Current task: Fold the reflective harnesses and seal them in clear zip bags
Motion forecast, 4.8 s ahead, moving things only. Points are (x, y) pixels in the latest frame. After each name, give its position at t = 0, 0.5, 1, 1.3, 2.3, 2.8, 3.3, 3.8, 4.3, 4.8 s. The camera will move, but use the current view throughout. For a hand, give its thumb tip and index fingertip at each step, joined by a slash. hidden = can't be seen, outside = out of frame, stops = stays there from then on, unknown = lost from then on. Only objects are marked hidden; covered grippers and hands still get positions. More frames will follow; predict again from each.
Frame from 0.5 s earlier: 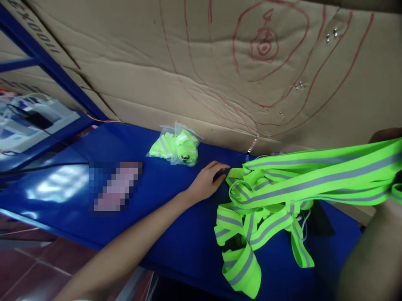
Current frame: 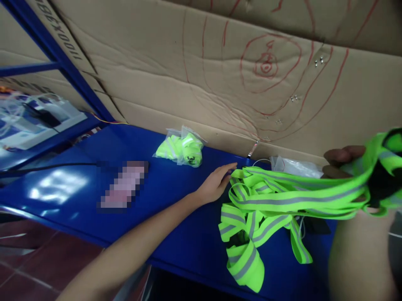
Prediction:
neon green reflective harness: (323, 189) (326, 185) (320, 162) (314, 166) (320, 165) (319, 171) (317, 170) (259, 187) (254, 188) (232, 196)
left hand: (231, 177)/(238, 165) (234, 185)/(234, 184) (227, 174)/(227, 174) (226, 174)/(222, 178) (224, 175)/(224, 158) (225, 183)/(226, 181) (221, 166)/(221, 160) (251, 250)/(243, 158) (256, 225)/(256, 220) (232, 173)/(247, 185)

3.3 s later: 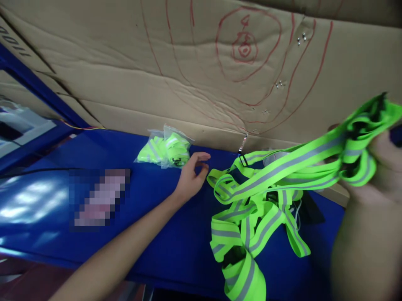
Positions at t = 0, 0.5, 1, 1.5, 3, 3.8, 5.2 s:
neon green reflective harness: (308, 161) (244, 189) (241, 189) (218, 200) (200, 168) (220, 184) (214, 162)
left hand: (210, 166)/(209, 159) (239, 263)/(226, 157) (246, 229)/(246, 222) (212, 175)/(235, 185) (204, 153)/(208, 152) (220, 182)/(219, 161) (216, 174)/(215, 168)
right hand: (364, 127)/(354, 127) (239, 201)/(238, 179) (244, 192)/(239, 173) (237, 189)/(217, 182) (209, 190)/(224, 155) (219, 184)/(218, 190) (252, 161)/(261, 137)

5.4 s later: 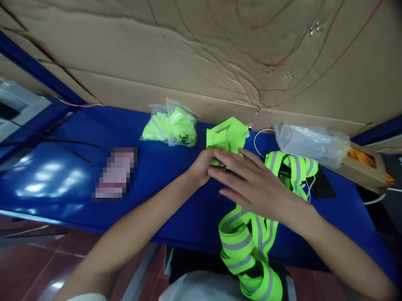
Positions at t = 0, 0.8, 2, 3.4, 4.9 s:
neon green reflective harness: (221, 137) (211, 135) (245, 197) (248, 191) (248, 188)
neon green reflective harness: (250, 244) (244, 196) (236, 163) stops
right hand: (225, 191)/(212, 172) (230, 183)/(226, 170) (238, 208)/(240, 174) (242, 197)/(248, 178) (267, 177)/(258, 168)

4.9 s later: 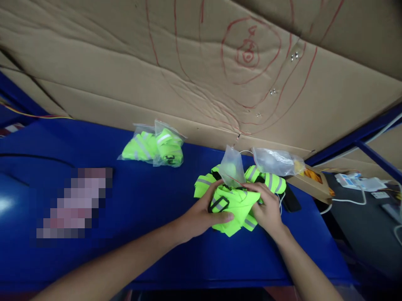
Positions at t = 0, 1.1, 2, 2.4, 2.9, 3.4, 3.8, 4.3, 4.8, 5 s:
neon green reflective harness: (234, 207) (234, 210) (222, 200) (224, 201) (229, 190) (231, 194) (229, 197) (229, 196) (226, 194) (234, 189)
clear zip bag: (232, 167) (237, 175) (241, 164) (239, 167) (248, 166) (234, 157) (236, 159) (235, 157) (232, 155) (246, 157)
left hand: (236, 218)/(230, 187) (237, 222)/(232, 193) (230, 202)/(220, 188) (220, 212)/(224, 195) (233, 206)/(224, 187) (234, 211)/(223, 186) (227, 196)/(217, 189) (224, 191)/(218, 185) (222, 191)/(220, 183) (229, 202)/(227, 184)
right hand: (249, 195)/(241, 188) (253, 191)/(249, 189) (242, 206)/(238, 200) (244, 207)/(239, 200) (237, 212)/(232, 206) (247, 195)/(247, 189) (243, 203)/(244, 210) (240, 200)/(237, 213) (235, 206)/(225, 203) (232, 209)/(230, 188)

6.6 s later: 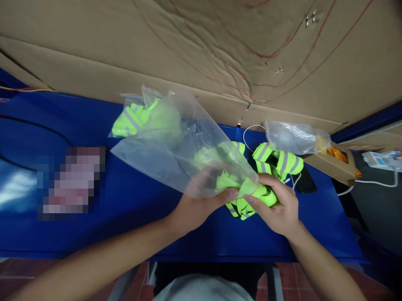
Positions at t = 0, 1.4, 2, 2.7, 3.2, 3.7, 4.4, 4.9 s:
neon green reflective harness: (248, 189) (240, 181) (242, 178) (237, 170) (247, 162) (248, 157) (241, 160) (250, 159)
clear zip bag: (188, 146) (184, 156) (203, 157) (201, 158) (209, 142) (228, 137) (219, 138) (223, 135)
left hand: (239, 190)/(230, 172) (237, 192)/(230, 177) (242, 188)/(240, 180) (225, 169)/(243, 167) (239, 187)/(247, 186) (229, 183)/(232, 176) (225, 177)/(223, 180) (237, 196)/(228, 188)
right hand: (246, 195)/(251, 179) (247, 196)/(245, 171) (246, 189)/(249, 175) (237, 186)/(240, 167) (249, 177)/(251, 171) (254, 170)/(254, 170) (246, 179)/(247, 173) (253, 178)/(255, 176)

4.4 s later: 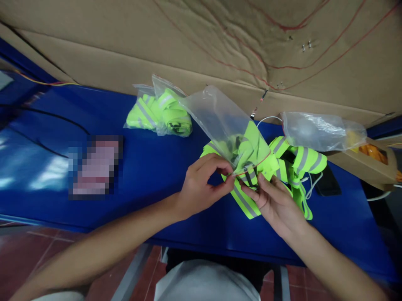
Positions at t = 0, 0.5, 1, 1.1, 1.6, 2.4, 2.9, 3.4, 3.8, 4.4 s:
neon green reflective harness: (252, 155) (263, 154) (243, 157) (243, 157) (243, 156) (224, 151) (224, 162) (211, 162) (215, 194) (211, 198)
clear zip bag: (229, 130) (233, 127) (202, 139) (207, 142) (223, 134) (226, 151) (227, 165) (209, 154) (221, 185) (217, 187)
left hand: (234, 172)/(231, 175) (246, 193)/(237, 184) (246, 180)/(234, 149) (246, 179)/(236, 152) (247, 181)/(249, 166) (246, 181)/(257, 196) (246, 198)/(262, 193) (200, 135)/(205, 138) (231, 154)/(231, 162) (226, 144)/(225, 166)
right hand: (257, 175)/(259, 169) (265, 175)/(268, 172) (254, 184)/(258, 164) (255, 182)/(258, 172) (250, 188)/(254, 172) (253, 187)/(246, 166) (276, 178)/(263, 177) (227, 211)/(226, 210) (260, 182)/(263, 183) (256, 181)/(257, 187)

